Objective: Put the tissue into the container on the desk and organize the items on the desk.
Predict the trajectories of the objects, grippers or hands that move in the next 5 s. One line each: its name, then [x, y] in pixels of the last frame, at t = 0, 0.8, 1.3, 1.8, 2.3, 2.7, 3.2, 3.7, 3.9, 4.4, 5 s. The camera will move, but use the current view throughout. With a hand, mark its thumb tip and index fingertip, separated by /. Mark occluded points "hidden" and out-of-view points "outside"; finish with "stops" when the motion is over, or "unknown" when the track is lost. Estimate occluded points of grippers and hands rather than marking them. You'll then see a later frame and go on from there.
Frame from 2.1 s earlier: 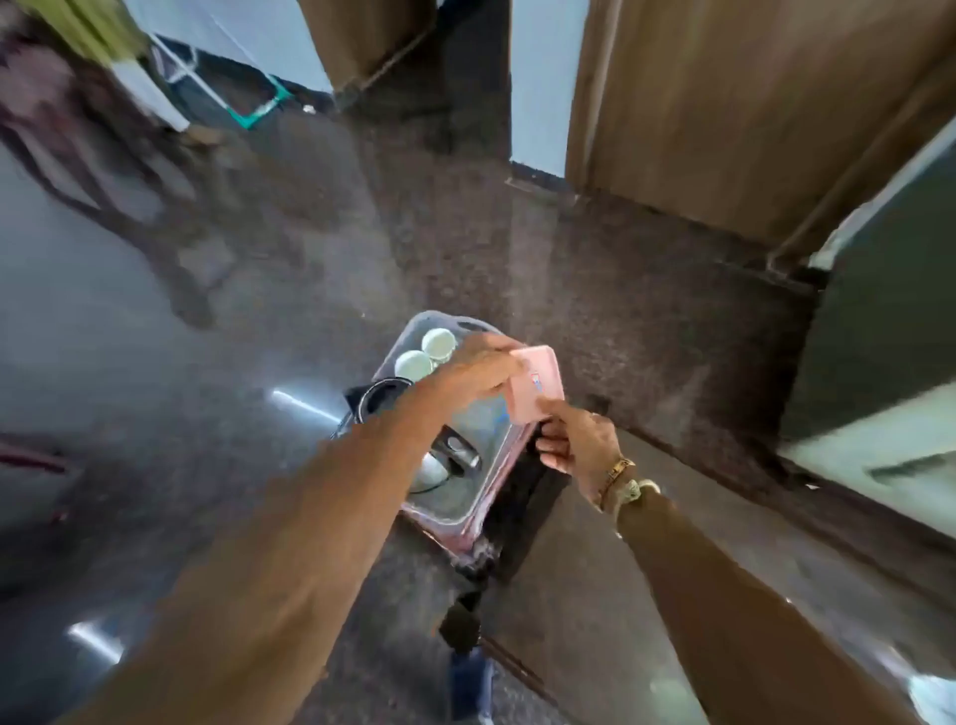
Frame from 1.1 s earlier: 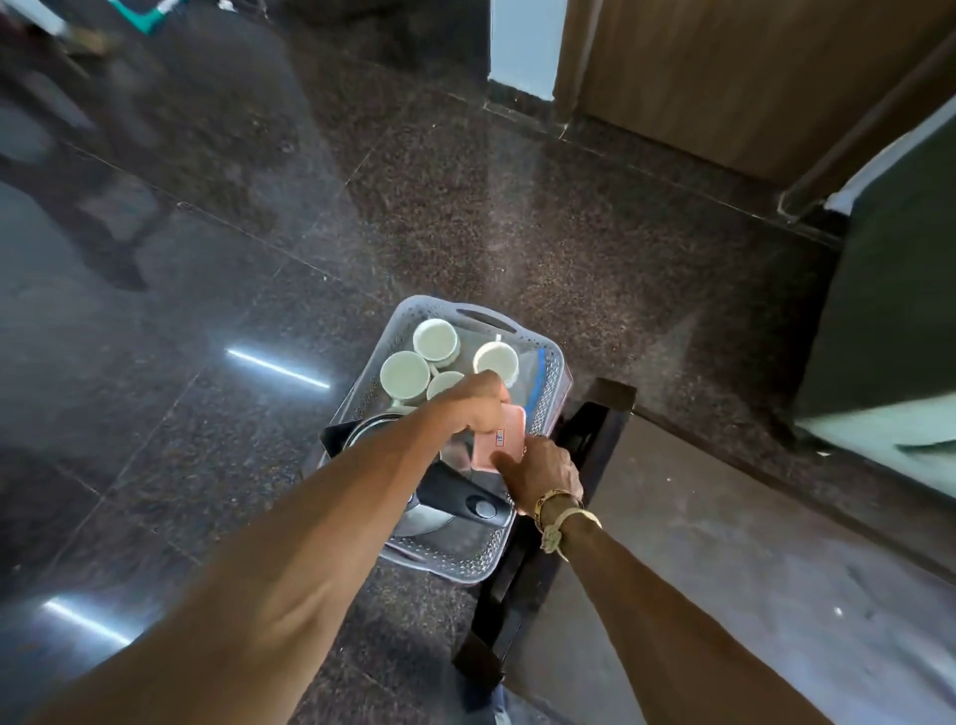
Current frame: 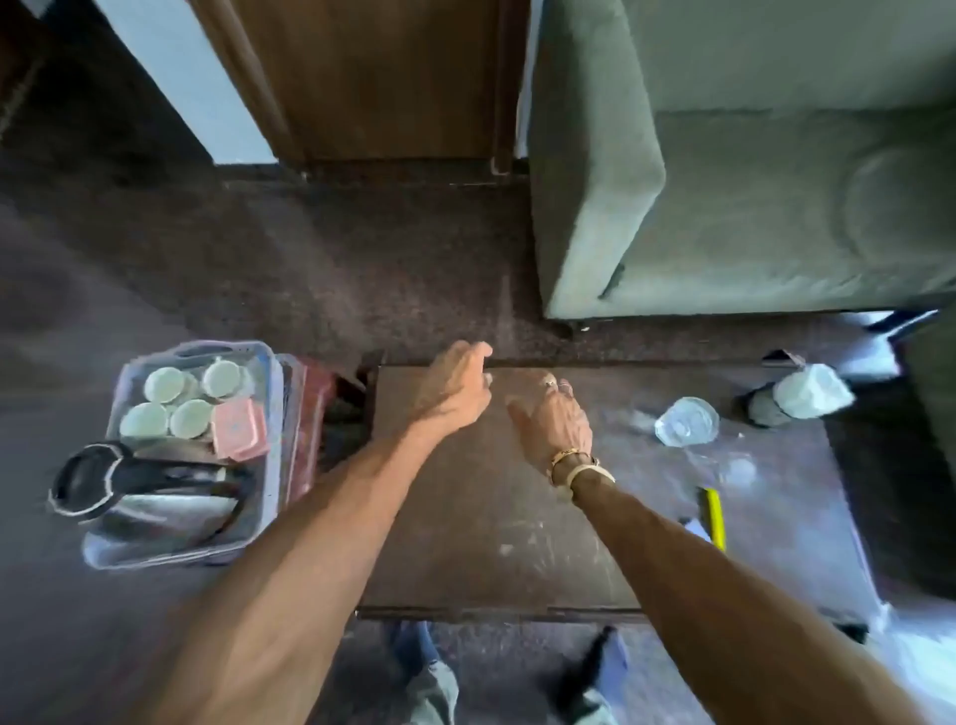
yellow sealing clip: [715, 519] [715, 519] [713, 516] [614, 468] [322, 409] [237, 374] [257, 377] [252, 404] [261, 397] stops
blue sealing clip: [695, 529] [695, 529] [699, 542] [595, 483] [318, 408] [253, 384] hidden hidden hidden hidden hidden
left hand: [484, 372]/[484, 350] [725, 564]/[718, 531] [710, 549]/[701, 533] [624, 499]/[597, 470] [306, 416]/[304, 400] [225, 382]/[222, 358] [241, 374]/[244, 352] [244, 381]/[243, 357] [239, 382]/[241, 353] [233, 351]/[226, 336] [393, 324]/[334, 261]
right hand: [511, 399]/[538, 385] [740, 538]/[742, 534] [715, 530]/[719, 530] [615, 491]/[613, 485] [322, 418]/[323, 416] [236, 377]/[246, 370] [254, 374]/[262, 368] [257, 376]/[265, 368] [257, 370]/[264, 362] [254, 340]/[274, 336] [443, 340]/[480, 243]

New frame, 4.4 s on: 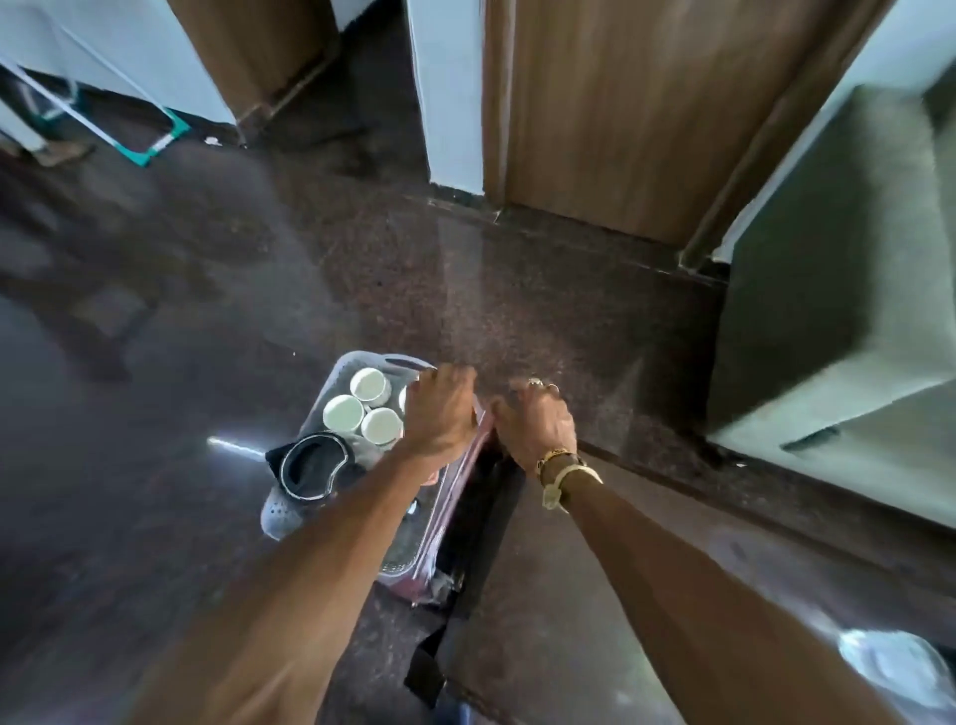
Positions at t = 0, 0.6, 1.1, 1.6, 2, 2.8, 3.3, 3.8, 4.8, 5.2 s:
clear drinking glass: [896, 665] [896, 665] [896, 665] [896, 665] [896, 665] [896, 665] [896, 665] [905, 666] [754, 561] [745, 559]
left hand: [473, 399]/[467, 380] [760, 504]/[716, 412] outside unknown
right hand: [496, 397]/[506, 395] [846, 566]/[901, 458] outside unknown

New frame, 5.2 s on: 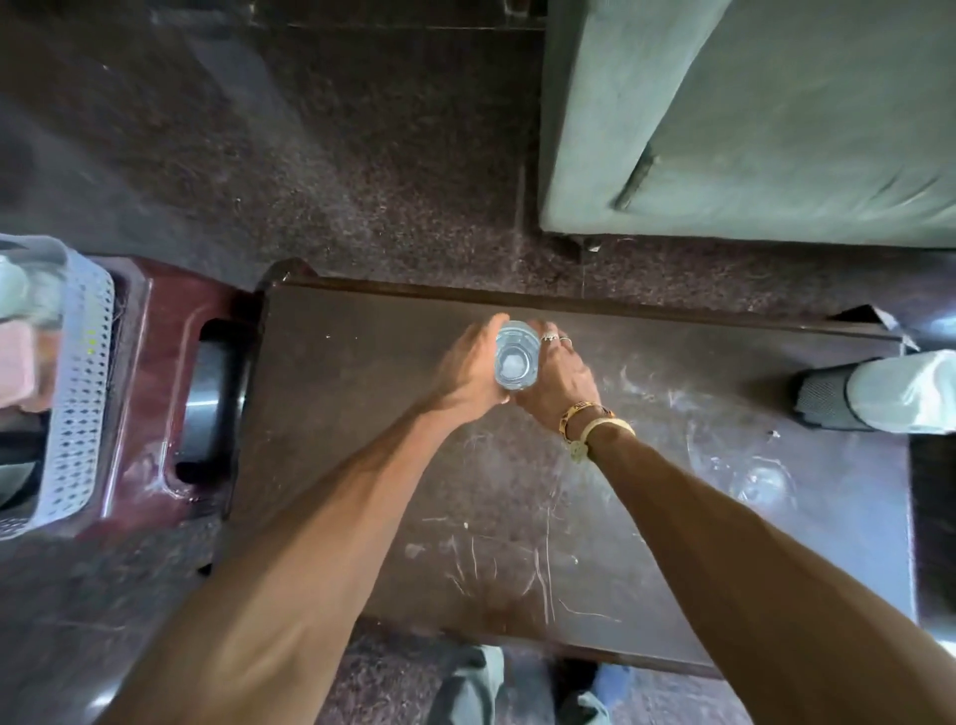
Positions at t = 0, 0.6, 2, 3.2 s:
dark holder with white tissues: [881, 395] [881, 395] [898, 427] [889, 380]
left hand: [514, 394]/[504, 322] [699, 415]/[698, 304] [883, 479]/[865, 397] [865, 430]/[853, 352]
right hand: [508, 389]/[535, 324] [696, 454]/[769, 393] [886, 470]/[915, 443] [863, 421]/[890, 393]

